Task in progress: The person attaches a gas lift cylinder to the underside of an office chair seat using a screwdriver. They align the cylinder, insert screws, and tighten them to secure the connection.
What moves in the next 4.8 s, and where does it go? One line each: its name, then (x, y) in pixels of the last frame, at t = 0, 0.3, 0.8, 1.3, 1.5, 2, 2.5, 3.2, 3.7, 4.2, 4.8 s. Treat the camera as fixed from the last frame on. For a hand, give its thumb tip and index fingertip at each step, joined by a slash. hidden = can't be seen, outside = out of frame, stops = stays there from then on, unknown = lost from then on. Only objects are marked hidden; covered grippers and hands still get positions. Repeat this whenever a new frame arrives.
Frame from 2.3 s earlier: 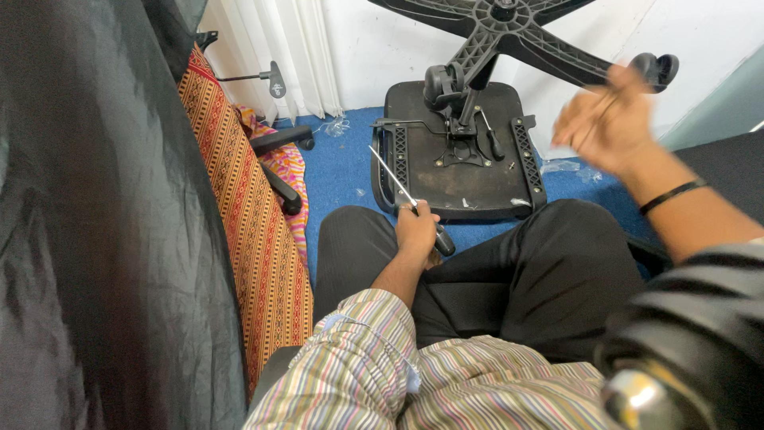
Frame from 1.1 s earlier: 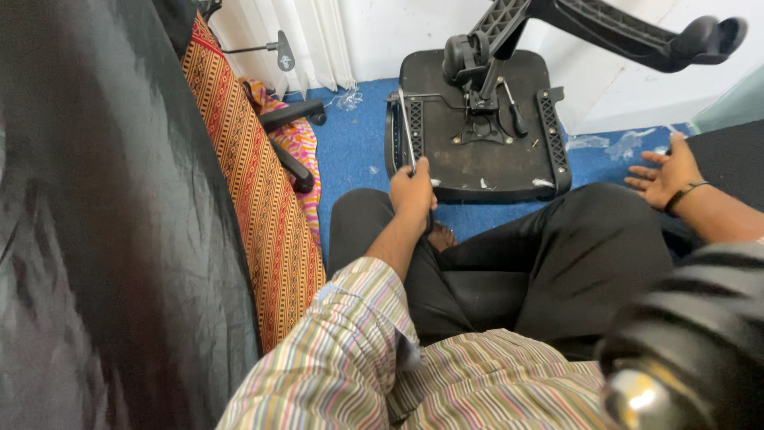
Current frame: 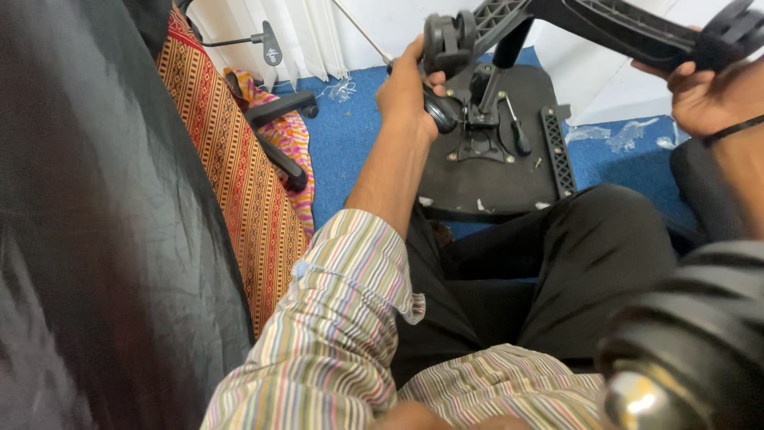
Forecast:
black office chair seat with gas lift and wheeled base: (482, 124) (482, 133) (490, 144) (490, 144) (493, 155) (500, 156) (512, 160) (511, 168) (513, 139) (504, 136) (487, 135)
long black-handled screwdriver: (395, 67) (389, 59) (351, 131) (372, 188) (373, 202) (385, 193) (384, 199) (389, 197) (380, 158) (359, 163) (335, 193)
left hand: (419, 36)/(424, 53) (413, 29)/(418, 52) (369, 119)/(365, 139) (389, 187)/(364, 201) (389, 201)/(369, 213) (418, 201)/(383, 207) (425, 197)/(379, 215) (419, 193)/(391, 205) (409, 159)/(390, 170) (389, 163)/(367, 177) (367, 182)/(362, 188)
right hand: (753, 23)/(681, 28) outside/(695, 22) (672, 133)/(638, 143) (604, 191)/(603, 204) (596, 202)/(599, 215) (587, 224)/(603, 236) (601, 227)/(604, 239) (605, 237)/(619, 246) (622, 205)/(631, 214) (615, 211)/(620, 222) (597, 211)/(602, 217)

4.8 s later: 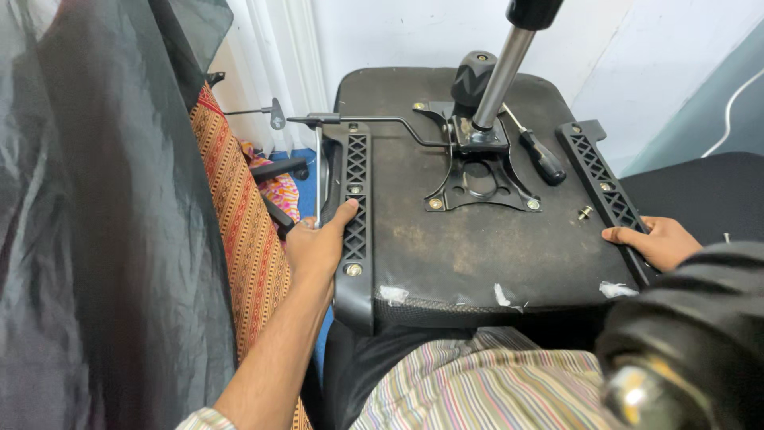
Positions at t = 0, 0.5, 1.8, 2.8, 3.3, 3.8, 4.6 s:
black office chair seat with gas lift and wheeled base: (480, 153) (479, 164) (466, 170) (486, 162) (481, 168) (485, 169) (492, 171)
long black-handled screwdriver: (318, 217) (320, 233) (452, 79) (477, 77) (472, 86) (479, 85) (488, 86)
short black-handled screwdriver: (530, 141) (530, 141) (530, 141) (530, 141) (530, 141) (530, 141) (661, 114)
left hand: (352, 205)/(348, 213) (349, 218)/(348, 230) (471, 79)/(486, 54) (495, 89)/(509, 50) (491, 97)/(500, 55) (497, 94)/(505, 51) (508, 95)/(520, 56)
right hand: (609, 237)/(616, 245) (613, 242)/(619, 250) (596, 223)/(599, 179) outside unknown

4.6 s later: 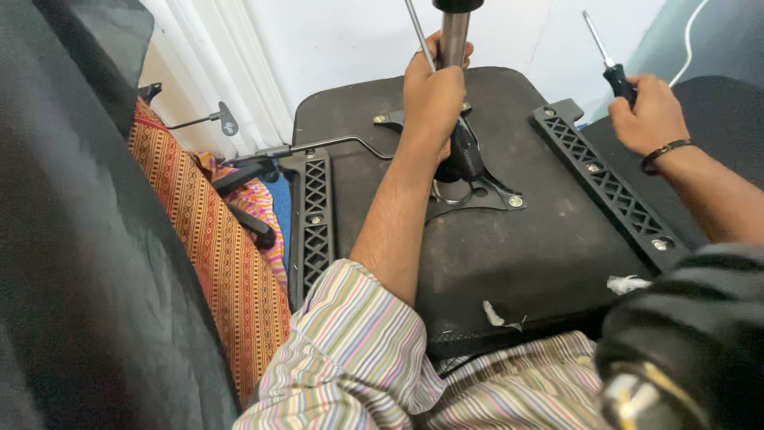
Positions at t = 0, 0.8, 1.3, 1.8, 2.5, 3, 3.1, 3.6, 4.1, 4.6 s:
black office chair seat with gas lift and wheeled base: (451, 160) (468, 160) (467, 162) (463, 158) (468, 152) (465, 156) (464, 162) stops
long black-handled screwdriver: (433, 72) (456, 72) (464, 65) (457, 66) (648, 57) (613, 69) (612, 64) (531, 31) (531, 5) outside
short black-handled screwdriver: (615, 75) (719, 179) (710, 183) (690, 192) hidden hidden hidden hidden hidden hidden
left hand: (454, 79)/(461, 35) (476, 84)/(479, 38) (486, 88)/(485, 37) (479, 74)/(478, 36) (449, 26)/(493, 37) (469, 18)/(491, 53) (464, 21)/(490, 58) (445, 20)/(482, 62) (452, 12)/(491, 52) (487, 23)/(492, 49)
right hand: (621, 100)/(634, 90) (708, 207)/(727, 196) (640, 90)/(649, 79) (484, 150)/(459, 129) (654, 49)/(647, 64) outside/(635, 37) outside/(634, 29) outside outside outside

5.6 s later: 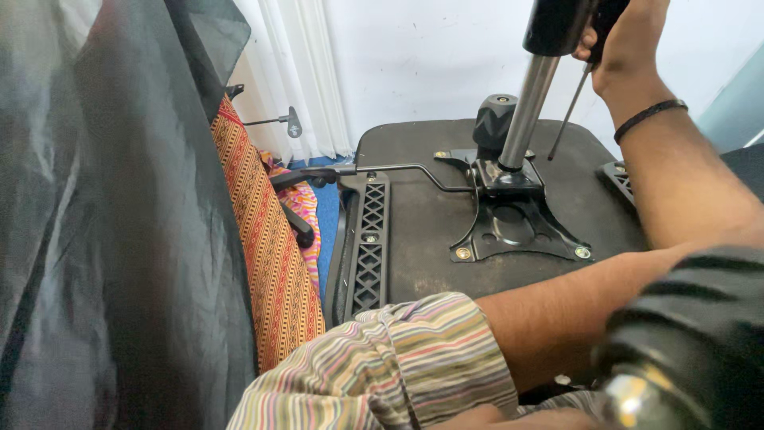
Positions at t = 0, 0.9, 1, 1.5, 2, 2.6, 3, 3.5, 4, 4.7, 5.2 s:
black office chair seat with gas lift and wheeled base: (507, 191) (515, 193) (513, 194) (516, 194) (516, 194) (515, 198) (515, 196) (519, 197) (520, 196) (524, 193) (526, 195)
long black-handled screwdriver: (591, 62) (571, 61) (566, 63) (565, 61) (568, 59) (561, 70) (569, 69) hidden hidden hidden hidden
left hand: (722, 244)/(699, 238) (534, 56)/(548, 79) (530, 54)/(549, 81) (531, 55)/(547, 82) (535, 53)/(550, 84) (528, 60)/(546, 89) (538, 66)/(555, 92) (543, 66)/(561, 89) (540, 66)/(558, 96) (533, 82)/(555, 115) (537, 83)/(557, 116)
right hand: outside/(603, 10) outside outside outside outside outside outside outside outside outside outside

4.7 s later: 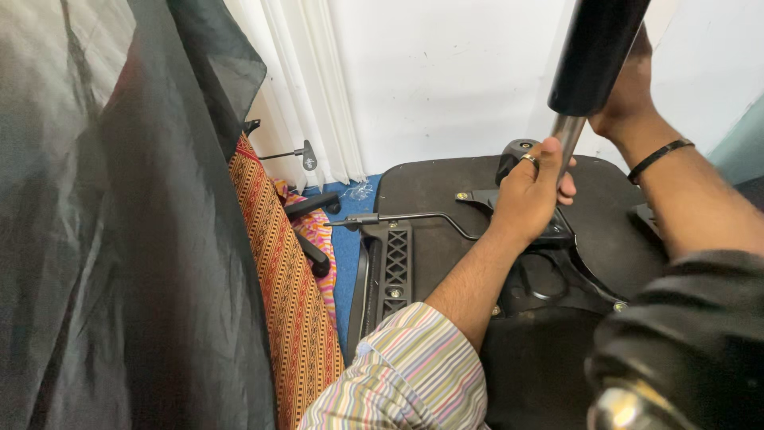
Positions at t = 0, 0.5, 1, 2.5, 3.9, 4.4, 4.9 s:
right hand: (599, 32)/(584, 44) (615, 20)/(584, 37) (667, 21)/(612, 38) (626, 30)/(615, 50) (633, 41)/(621, 65) (632, 34)/(624, 62) (638, 33)/(625, 60)

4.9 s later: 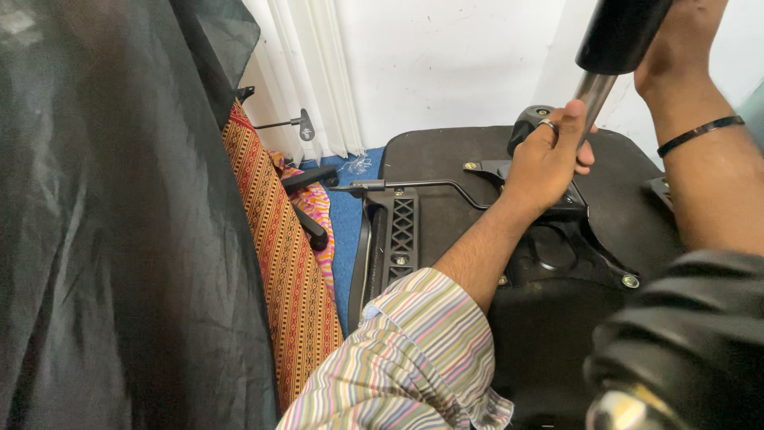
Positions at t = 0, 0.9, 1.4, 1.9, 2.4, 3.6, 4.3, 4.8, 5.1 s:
long black-handled screwdriver: hidden hidden hidden hidden hidden (638, 54) (651, 45) (659, 37) (661, 39)
left hand: (577, 106)/(593, 136) (569, 107)/(597, 135) (574, 108)/(594, 135) (569, 111)/(591, 136) (570, 113)/(590, 139) outside (567, 112)/(565, 116) (531, 110)/(534, 114) (535, 109)/(537, 114)
right hand: outside/(652, 10) outside/(655, 2) outside outside outside outside outside outside outside

